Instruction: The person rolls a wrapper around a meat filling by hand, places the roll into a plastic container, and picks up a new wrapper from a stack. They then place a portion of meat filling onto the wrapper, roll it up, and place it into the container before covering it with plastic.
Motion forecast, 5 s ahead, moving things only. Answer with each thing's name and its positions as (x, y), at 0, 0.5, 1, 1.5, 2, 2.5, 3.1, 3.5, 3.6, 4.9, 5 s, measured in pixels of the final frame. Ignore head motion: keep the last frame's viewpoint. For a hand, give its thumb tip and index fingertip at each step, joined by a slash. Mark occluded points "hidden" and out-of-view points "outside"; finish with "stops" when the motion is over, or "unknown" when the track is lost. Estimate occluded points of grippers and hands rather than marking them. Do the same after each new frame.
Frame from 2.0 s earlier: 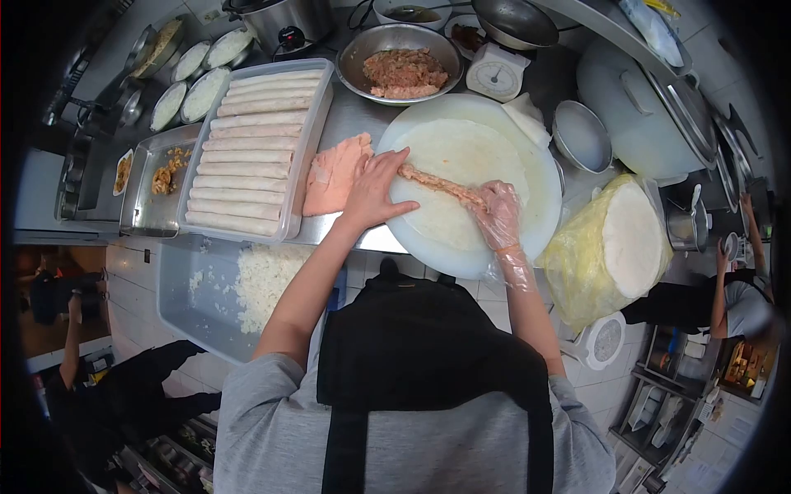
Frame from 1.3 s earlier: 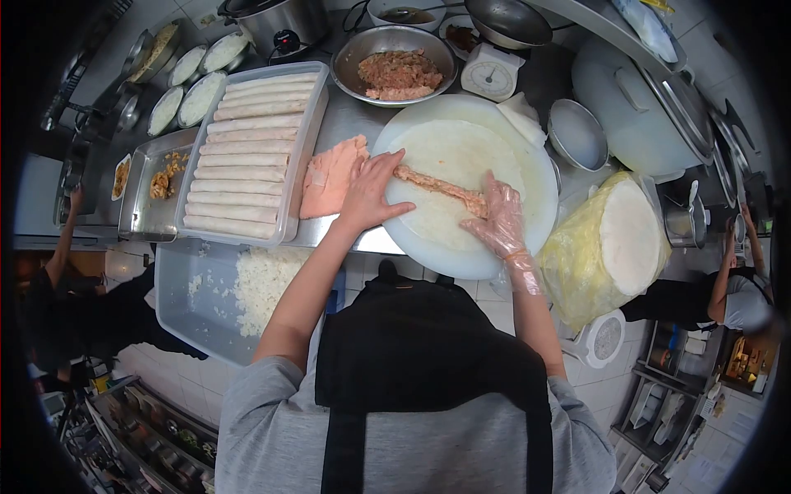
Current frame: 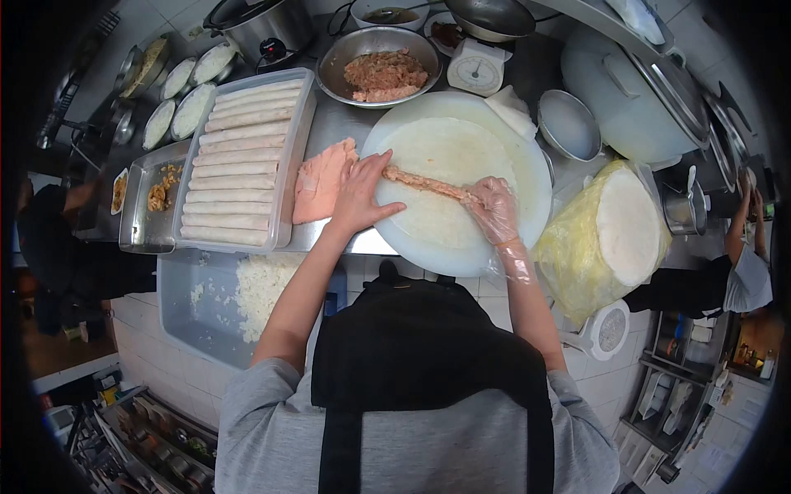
left hand: (402, 208)/(389, 152) (402, 208)/(390, 153) (402, 203)/(389, 155) (423, 253)/(425, 235) (420, 254)/(422, 234) (419, 257)/(416, 238) (421, 253)/(426, 234) (426, 248)/(432, 233) (434, 245)/(438, 237) (434, 193)/(431, 188) (441, 169)/(440, 164)
right hand: (464, 205)/(466, 189) (481, 213)/(486, 191) (488, 216)/(495, 195) (415, 188)/(422, 180) (398, 182)/(400, 163) (382, 178)/(387, 165) (488, 218)/(490, 195) (493, 223)/(498, 196) (489, 221)/(495, 193) (471, 216)/(477, 183) (479, 212)/(488, 187)

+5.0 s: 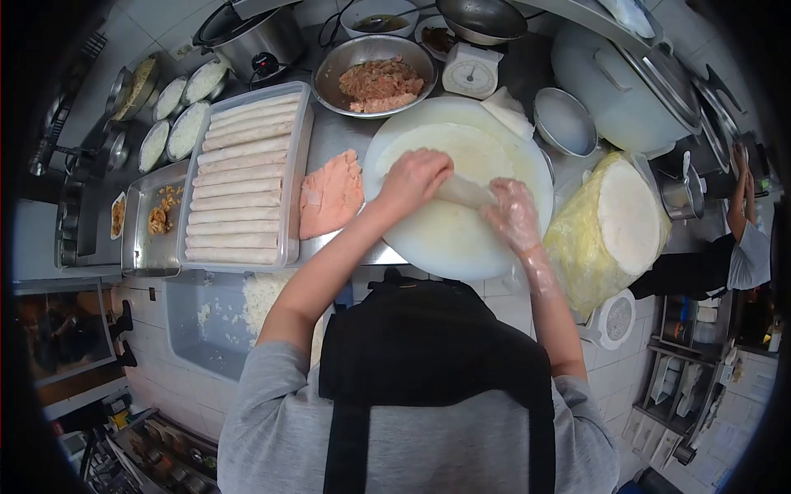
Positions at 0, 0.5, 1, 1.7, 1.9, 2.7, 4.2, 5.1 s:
round spring roll wrapper: (455, 173) (449, 167) (454, 175) (448, 173) (449, 173) (442, 179) stops
left hand: (446, 176)/(445, 171) (429, 198)/(438, 169) (416, 205)/(418, 184) (499, 212)/(498, 196) (506, 213)/(505, 197) (417, 199)/(411, 181) (482, 211)/(475, 192) (491, 217)/(488, 197)
right hand: (485, 215)/(492, 190) (483, 163)/(488, 151) (500, 208)/(508, 195) (481, 146)/(494, 155) (480, 146)/(490, 155) (436, 143)/(444, 134) (442, 143)/(444, 145) (450, 144)/(451, 141)

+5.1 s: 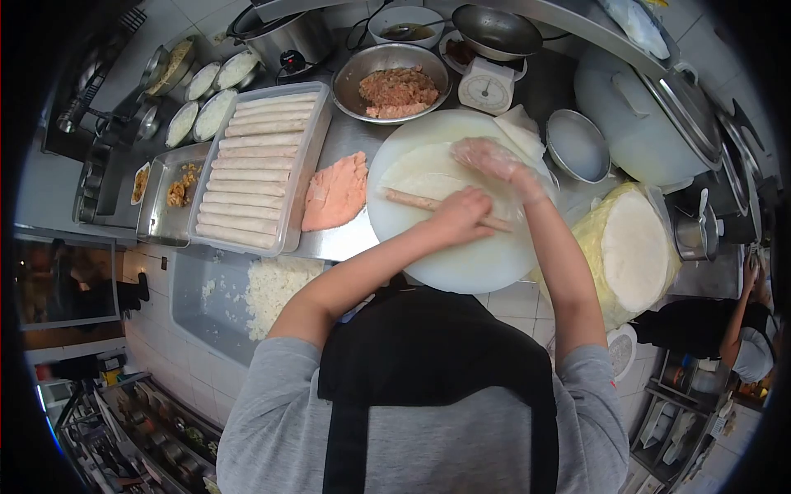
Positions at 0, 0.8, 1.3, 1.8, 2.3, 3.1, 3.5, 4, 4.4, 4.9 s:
round spring roll wrapper: (447, 190) (451, 199) (451, 197) (450, 193) (444, 182) (441, 207) stops
left hand: (487, 233)/(486, 212) (417, 217)/(414, 202) (398, 199)/(402, 189) (449, 234)/(462, 199) (451, 217)/(463, 189) (445, 231)/(461, 207) (457, 248)/(459, 209) (459, 257)/(456, 213) (459, 258)/(454, 213) unknown
right hand: (455, 156)/(458, 154) (490, 228)/(498, 218) (507, 217)/(511, 216) (511, 206)/(520, 200) (478, 194)/(478, 189) (471, 221)/(473, 208) (574, 144)/(584, 142) (550, 156)/(563, 159) (496, 207)/(504, 188) (493, 210)/(504, 193)

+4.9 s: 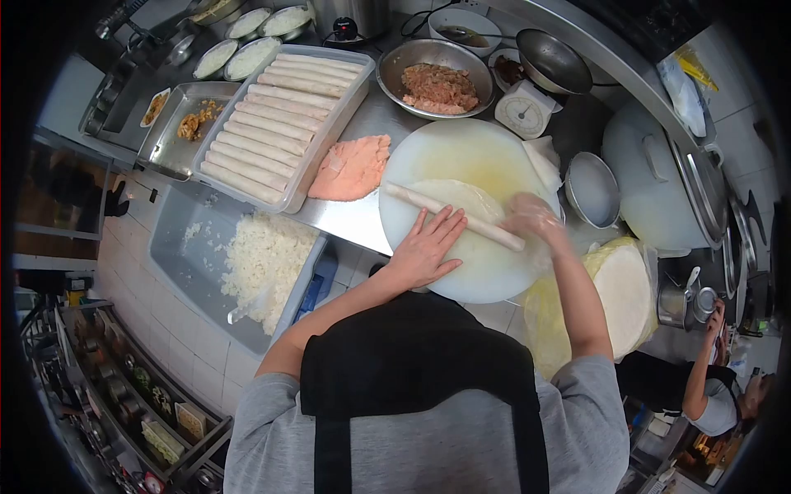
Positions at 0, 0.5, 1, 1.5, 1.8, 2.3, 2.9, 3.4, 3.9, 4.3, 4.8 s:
round spring roll wrapper: (456, 213) (456, 213) (452, 212) (447, 210) (452, 212) (455, 214) (446, 211) (449, 210) (457, 205) (465, 194) (469, 182)
right hand: (500, 227)/(514, 215) (587, 196)/(599, 192) (458, 199)/(474, 187) (445, 199)/(459, 183) (565, 192)/(578, 189) (561, 169)/(575, 167) (427, 190)/(439, 172) (472, 210)/(482, 192) (501, 214)/(510, 206) (488, 202)/(492, 198) (485, 193)/(485, 185)

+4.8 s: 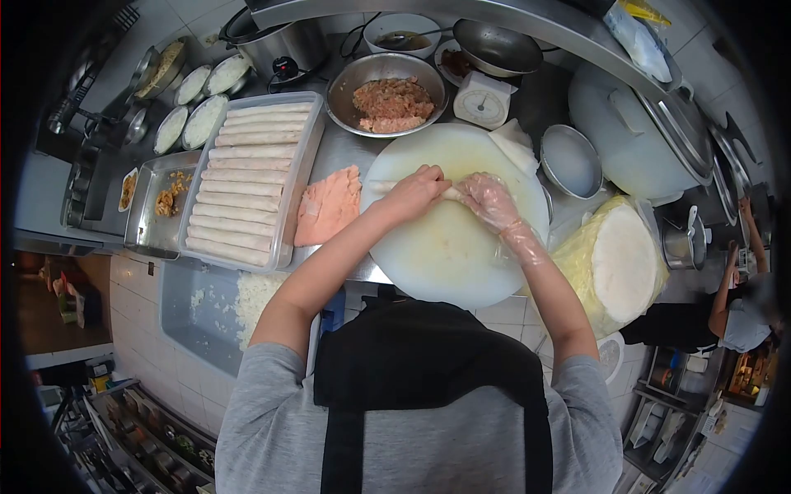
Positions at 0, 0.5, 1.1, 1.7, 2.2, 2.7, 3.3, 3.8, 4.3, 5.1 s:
round spring roll wrapper: (445, 191) (435, 238) (450, 195) (562, 221) (575, 248) (586, 236) (565, 242) (545, 225) (567, 230) (559, 262)
left hand: (436, 199)/(448, 186) (451, 283)/(462, 242) (499, 217)/(497, 193) (575, 224)/(576, 206) (585, 241)/(592, 229) (602, 225)/(591, 228) (596, 240)/(576, 235) (598, 220)/(605, 162) (590, 247)/(578, 237) (589, 284)/(582, 274)
right hand: (463, 199)/(461, 190) (468, 241)/(466, 228) (546, 264)/(549, 251) (551, 260)/(580, 235) (574, 250)/(592, 226) (578, 264)/(601, 236) (592, 266)/(584, 222) (539, 248)/(519, 234) (575, 276)/(592, 244) (594, 309)/(589, 253)

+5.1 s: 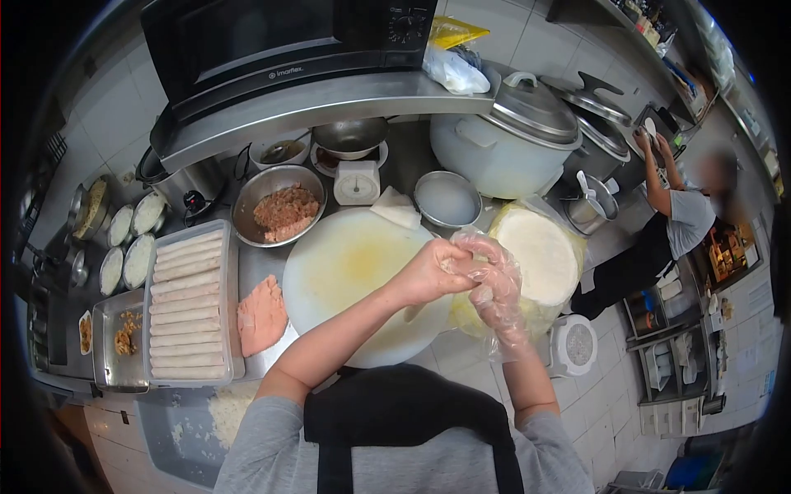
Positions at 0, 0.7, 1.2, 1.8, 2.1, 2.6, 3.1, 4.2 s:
round spring roll wrapper: (434, 282) (437, 282) (443, 271) (453, 269) (460, 269) (414, 260) (429, 292) (466, 267)
left hand: (473, 286)/(465, 282) (470, 275)/(457, 276) (465, 281)/(455, 277) (471, 277)/(472, 272) (482, 281)/(483, 275) (329, 202)/(380, 192) (455, 292)/(441, 290) (485, 267)/(486, 258)
right hand: (470, 299)/(454, 262) (444, 297)/(433, 283) (447, 297)/(446, 261) (451, 287)/(452, 262) (457, 287)/(458, 266) (471, 297)/(454, 280) (458, 256)/(442, 240) (475, 298)/(478, 265)

